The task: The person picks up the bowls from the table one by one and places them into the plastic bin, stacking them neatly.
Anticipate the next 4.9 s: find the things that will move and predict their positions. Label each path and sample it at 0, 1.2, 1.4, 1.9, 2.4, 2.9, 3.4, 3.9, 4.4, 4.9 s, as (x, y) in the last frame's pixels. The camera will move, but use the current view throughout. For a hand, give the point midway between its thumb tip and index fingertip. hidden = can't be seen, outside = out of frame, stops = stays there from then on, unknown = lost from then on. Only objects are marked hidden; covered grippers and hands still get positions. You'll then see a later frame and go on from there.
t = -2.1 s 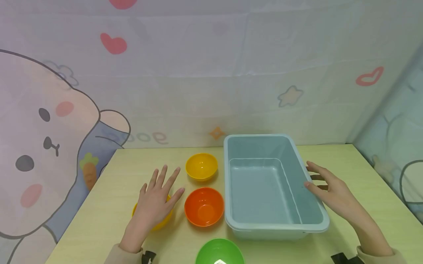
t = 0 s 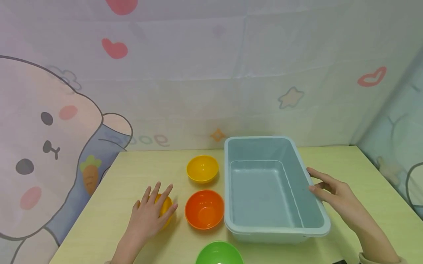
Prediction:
yellow plastic bowl: (153, 211) (153, 211) (153, 211) (153, 211) (153, 211) (156, 210) (157, 207) (160, 205) (163, 202) (167, 197)
left hand: (177, 190) (176, 197) (175, 198) (175, 199) (175, 199) (176, 198) (176, 195) (178, 194) (181, 191) unknown

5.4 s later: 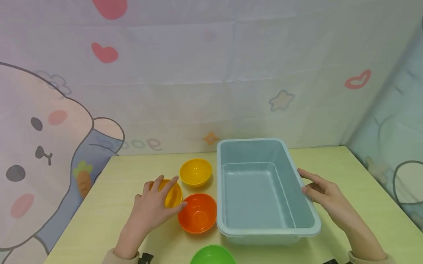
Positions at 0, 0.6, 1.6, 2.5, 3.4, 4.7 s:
yellow plastic bowl: (163, 197) (170, 190) (180, 181) (195, 170) (220, 161) (257, 149)
left hand: (182, 186) (189, 181) (199, 175) (213, 164) (236, 158) (271, 147)

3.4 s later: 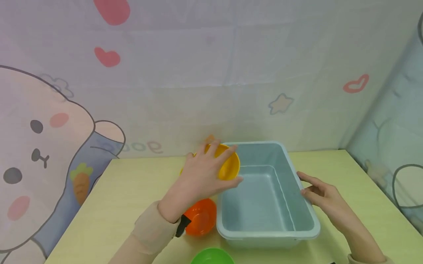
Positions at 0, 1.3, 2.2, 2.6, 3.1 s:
yellow plastic bowl: (219, 163) (256, 151) (266, 158) (267, 160) (268, 162)
left hand: (236, 160) (271, 149) (279, 154) (279, 156) (279, 157)

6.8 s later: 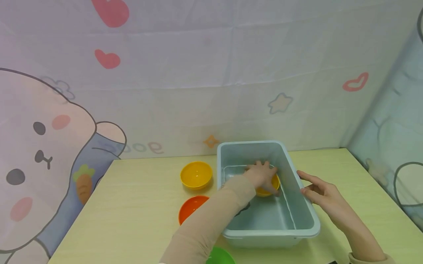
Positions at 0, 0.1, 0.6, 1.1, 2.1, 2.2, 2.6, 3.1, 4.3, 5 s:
left hand: (273, 179) (273, 179) (274, 178) (274, 177) (276, 170) (277, 169) (279, 166) (279, 163) (284, 169) (282, 174)

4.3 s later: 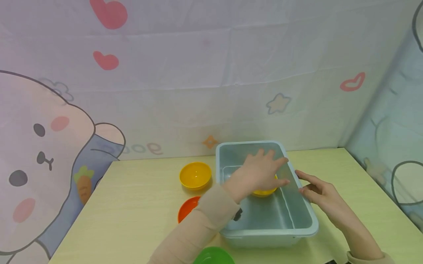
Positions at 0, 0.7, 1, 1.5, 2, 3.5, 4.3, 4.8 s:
left hand: (283, 169) (280, 174) (279, 175) (276, 181) (271, 187) (249, 215) (243, 235) (244, 250)

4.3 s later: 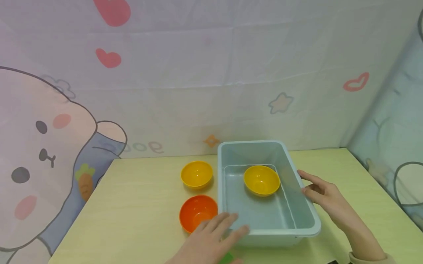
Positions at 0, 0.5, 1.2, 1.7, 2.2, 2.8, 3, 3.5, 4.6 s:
left hand: (245, 235) (246, 249) outside outside (235, 263) outside stops

